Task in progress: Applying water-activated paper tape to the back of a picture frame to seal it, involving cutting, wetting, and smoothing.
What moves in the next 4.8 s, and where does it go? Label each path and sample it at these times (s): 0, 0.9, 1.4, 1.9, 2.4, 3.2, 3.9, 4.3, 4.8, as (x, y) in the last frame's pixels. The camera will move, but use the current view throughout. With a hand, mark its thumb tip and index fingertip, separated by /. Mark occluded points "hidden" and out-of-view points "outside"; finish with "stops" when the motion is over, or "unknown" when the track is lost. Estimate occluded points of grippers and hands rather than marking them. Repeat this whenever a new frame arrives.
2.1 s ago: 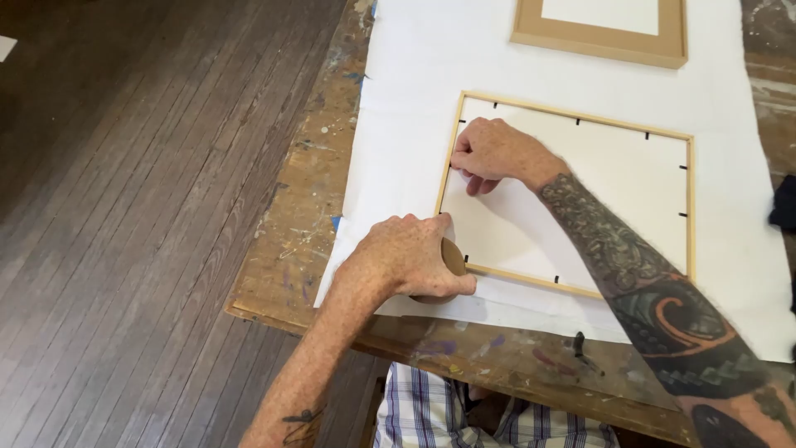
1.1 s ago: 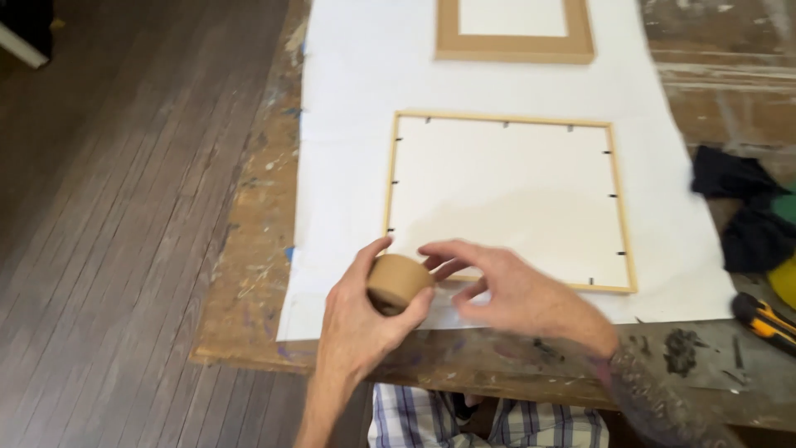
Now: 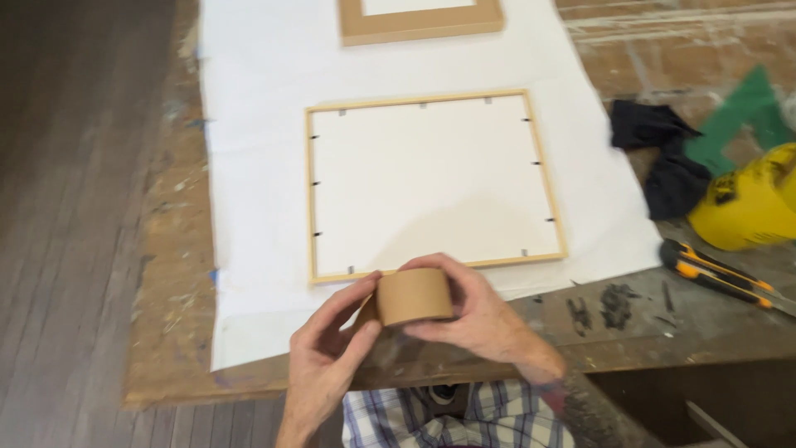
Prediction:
roll of brown paper tape: (414, 296) (386, 237) (383, 237) (380, 238) (476, 231) (625, 228) (653, 218) stops
left hand: (376, 325)/(376, 285) (336, 283)/(330, 256) (331, 279)/(325, 274) (329, 280)/(324, 276) (327, 286)/(325, 282) (331, 289)/(324, 281) (323, 287)/(323, 279) (330, 280)/(325, 279) (348, 267)/(338, 255)
right hand: (406, 333)/(402, 275) (371, 273)/(372, 214) (371, 276)/(373, 215) (367, 275)/(368, 215) (481, 262)/(477, 203) (632, 255)/(618, 210) (392, 276)/(382, 266) (403, 269)/(401, 265) (541, 256)/(539, 250)

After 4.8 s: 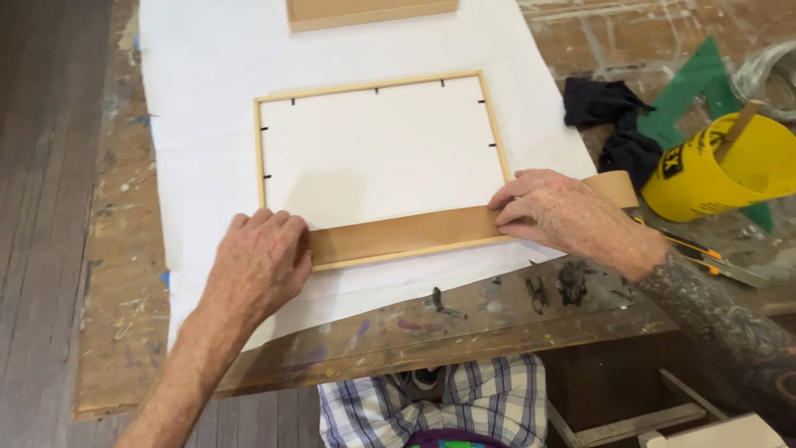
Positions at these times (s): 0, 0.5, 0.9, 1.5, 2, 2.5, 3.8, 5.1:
left hand: (309, 254)/(299, 243) (466, 238)/(482, 232) (475, 241)/(492, 225) (474, 246)/(492, 221) (475, 242)/(491, 222) (513, 220)/(499, 203) (599, 242)/(586, 230) (604, 238)/(597, 230)
right hand: (500, 231)/(498, 226) (499, 233)/(496, 228) (521, 230)/(522, 228) (513, 215)/(516, 216) (513, 216)/(514, 212) (573, 204)/(608, 156) (609, 240)/(603, 224) (620, 242)/(620, 238)

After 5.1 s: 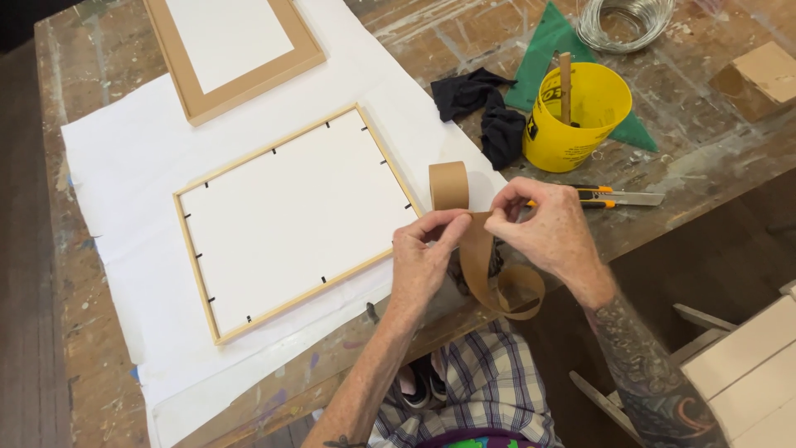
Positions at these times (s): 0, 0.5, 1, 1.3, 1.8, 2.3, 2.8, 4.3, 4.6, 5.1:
orange and black utility knife: (593, 197) (593, 197) (593, 197) (593, 197) (593, 197) (593, 197) (593, 197) (654, 175) (605, 160) (591, 160)
left hand: (471, 218)/(469, 212) (452, 216)/(438, 190) (451, 213)/(437, 187) (457, 203)/(445, 186) (451, 206)/(448, 196) (401, 192)/(405, 183) (448, 208)/(451, 207) (429, 215)/(435, 201) (439, 218)/(432, 198) (449, 216)/(447, 196)
right hand: (494, 215)/(492, 212) (466, 204)/(467, 190) (466, 204)/(469, 190) (466, 204)/(470, 191) (457, 202)/(460, 192) (463, 205)/(464, 195) (449, 209)/(454, 202) (622, 173)/(629, 155) (587, 161)/(574, 150) (579, 159)/(561, 156)

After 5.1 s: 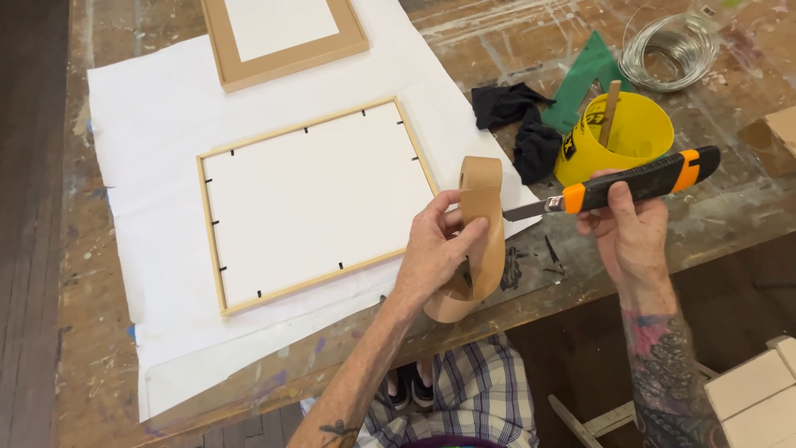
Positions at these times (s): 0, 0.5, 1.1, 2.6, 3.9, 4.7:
orange and black utility knife: (622, 187) (664, 186) (555, 180) (609, 154) (596, 163) (650, 219)
left hand: (484, 219)/(481, 199) (481, 218)/(484, 203) (497, 221)/(485, 205) (490, 217)/(485, 204) (509, 221)/(499, 216) (473, 210)/(497, 193)
right hand: (617, 184)/(596, 178) (656, 178)/(634, 185) (497, 205)/(515, 182) (612, 148)/(584, 143) (574, 169)/(578, 152) (637, 234)/(623, 214)

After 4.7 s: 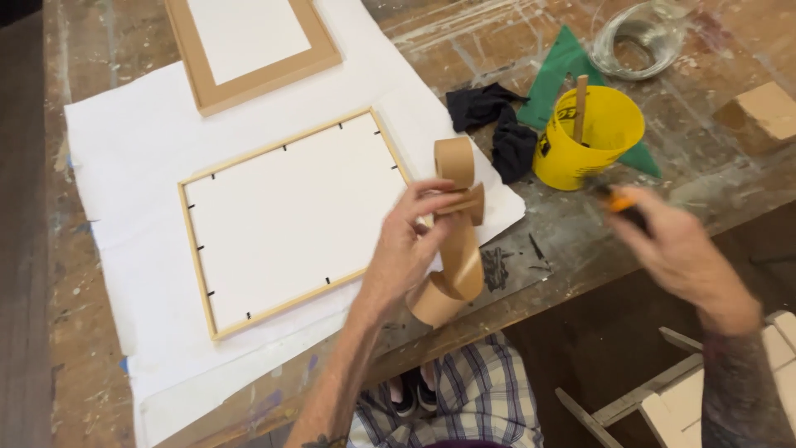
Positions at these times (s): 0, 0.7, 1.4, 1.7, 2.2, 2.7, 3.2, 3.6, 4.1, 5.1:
strip of brown paper tape: (460, 268) (429, 247) (437, 354) (442, 325) (394, 302) (432, 373) (438, 351) (379, 318) (359, 335) (357, 348)
orange and black utility knife: (626, 209) (598, 217) stops
black foam brush with wooden handle: (580, 112) (580, 112) (580, 112) (580, 112) (580, 112) (580, 112) (580, 112) (580, 112) (580, 112) (562, 101)
left hand: (448, 216)/(470, 197) (405, 211)/(413, 181) (381, 293)/(398, 278) (369, 295)/(374, 281) (217, 337)/(214, 332) (376, 385)/(383, 362) (362, 316)/(357, 304) (216, 348)/(218, 336) (278, 384)/(300, 371) (586, 165)/(530, 93)
right hand: (614, 226)/(600, 207) (546, 218)/(530, 200) (384, 327)/(386, 312) (421, 343)/(425, 324) (512, 310)/(522, 295) (391, 329)/(380, 300) (426, 359)/(428, 342) (474, 320)/(460, 285) (443, 304)/(432, 278) (553, 113)/(568, 113)

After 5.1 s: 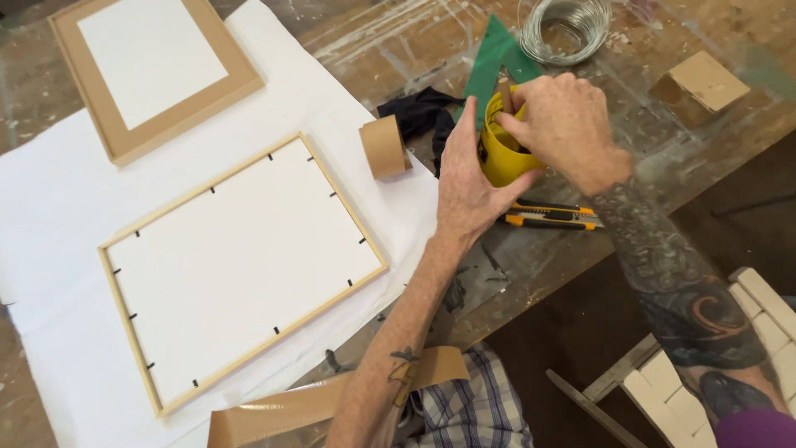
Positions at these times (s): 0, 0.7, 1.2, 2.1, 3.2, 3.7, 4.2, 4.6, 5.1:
strip of brown paper tape: (330, 398) (330, 398) (330, 398) (339, 387) (373, 434) (344, 377) (370, 363) (334, 383) (339, 378)
black foam brush with wooden handle: (507, 102) (534, 109) (650, 124) (452, 255) outside (303, 394) (281, 418) (312, 398) (395, 352)
left hand: (539, 173)/(469, 103) (537, 169)/(486, 106) (542, 178)/(486, 102) outside/(239, 431) outside outside/(235, 447) stops
right hand: (499, 117)/(514, 114) (516, 95)/(553, 99) (705, 175)/(644, 192) (424, 332)/(443, 308) outside (311, 382)/(308, 381) (288, 413)/(287, 408) (313, 393)/(315, 387) (400, 346)/(397, 341)

